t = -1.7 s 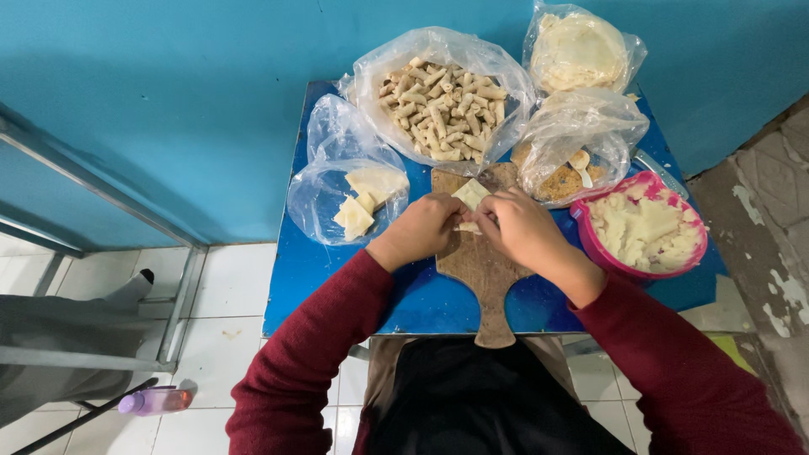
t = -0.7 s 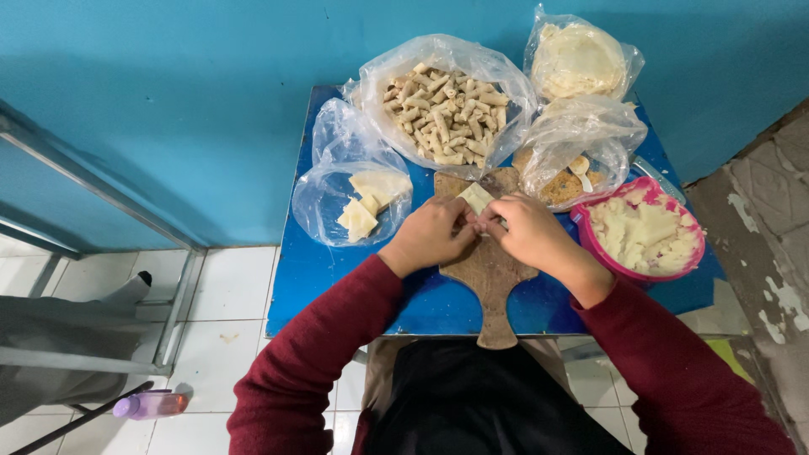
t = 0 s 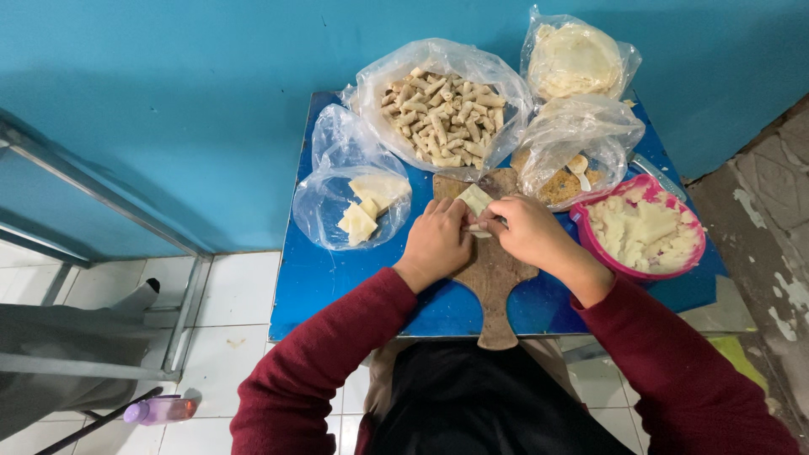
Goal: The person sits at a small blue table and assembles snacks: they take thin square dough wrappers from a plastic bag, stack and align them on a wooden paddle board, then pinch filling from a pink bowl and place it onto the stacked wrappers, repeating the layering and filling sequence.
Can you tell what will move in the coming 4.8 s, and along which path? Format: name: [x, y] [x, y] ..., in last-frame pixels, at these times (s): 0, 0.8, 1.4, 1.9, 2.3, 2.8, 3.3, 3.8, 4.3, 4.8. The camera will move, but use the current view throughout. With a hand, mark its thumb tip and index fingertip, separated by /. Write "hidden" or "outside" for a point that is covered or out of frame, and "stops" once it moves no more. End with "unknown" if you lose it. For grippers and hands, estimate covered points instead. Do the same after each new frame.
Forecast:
thin square dough wrapper: [477, 224] [474, 225] [475, 225] [479, 221] [475, 226] [475, 219] [475, 215] [473, 211] [468, 203] [471, 193]
left hand: [470, 230]/[466, 218] [465, 230]/[466, 219] [461, 233]/[464, 221] [467, 222]/[463, 221] [463, 231]/[463, 221] [463, 220]/[466, 214] [461, 221]/[464, 216] [464, 216]/[463, 213] [459, 219]/[457, 195] [470, 218]/[465, 184]
right hand: [483, 225]/[486, 221] [481, 226]/[487, 222] [480, 226]/[486, 220] [486, 224]/[486, 219] [477, 233]/[486, 222] [482, 222]/[484, 213] [481, 215]/[485, 213] [477, 211]/[481, 208] [492, 211]/[476, 201] [495, 193]/[486, 177]

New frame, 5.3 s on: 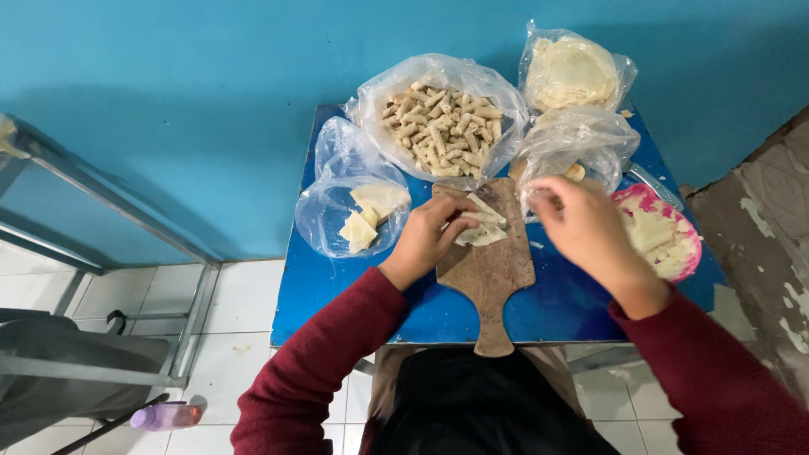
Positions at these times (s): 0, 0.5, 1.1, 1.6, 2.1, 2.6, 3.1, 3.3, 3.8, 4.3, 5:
small white plastic spoon: [575, 173] hidden hidden [572, 173] [573, 171] [576, 180] [560, 194] [517, 211] [497, 218] [542, 201] [586, 181]
left hand: [473, 224]/[472, 209] [440, 161]/[441, 148] [456, 219]/[443, 217] [455, 215]/[446, 208] [460, 228]/[447, 225] [466, 222]/[451, 213] [455, 219]/[451, 208] [457, 226]/[452, 210] [461, 223]/[459, 204] [465, 220]/[466, 204] [472, 227]/[473, 209]
right hand: [531, 202]/[534, 187] [565, 200]/[568, 184] [557, 206]/[580, 191] [584, 173]/[585, 172] [593, 159]/[589, 160] [600, 167]/[595, 167] [607, 187]/[596, 185] [552, 200]/[543, 197] [524, 210]/[520, 207] [579, 189]/[572, 186] [507, 232]/[519, 229]

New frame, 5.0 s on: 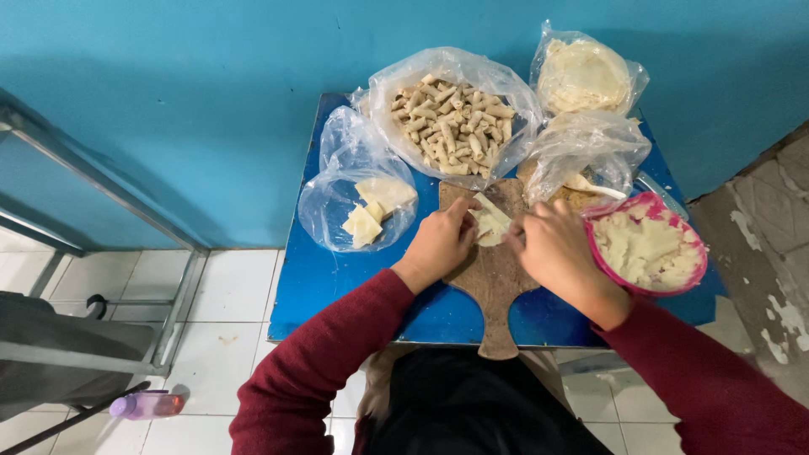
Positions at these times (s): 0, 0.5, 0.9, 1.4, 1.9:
left hand: [474, 228]/[476, 209] [476, 232]/[479, 208] [475, 232]/[477, 228] [479, 226]/[475, 225] [473, 231]/[473, 220]
right hand: [509, 234]/[521, 231] [500, 224]/[504, 209] [493, 238]/[494, 225] [493, 230]/[501, 226] [487, 232]/[493, 224]

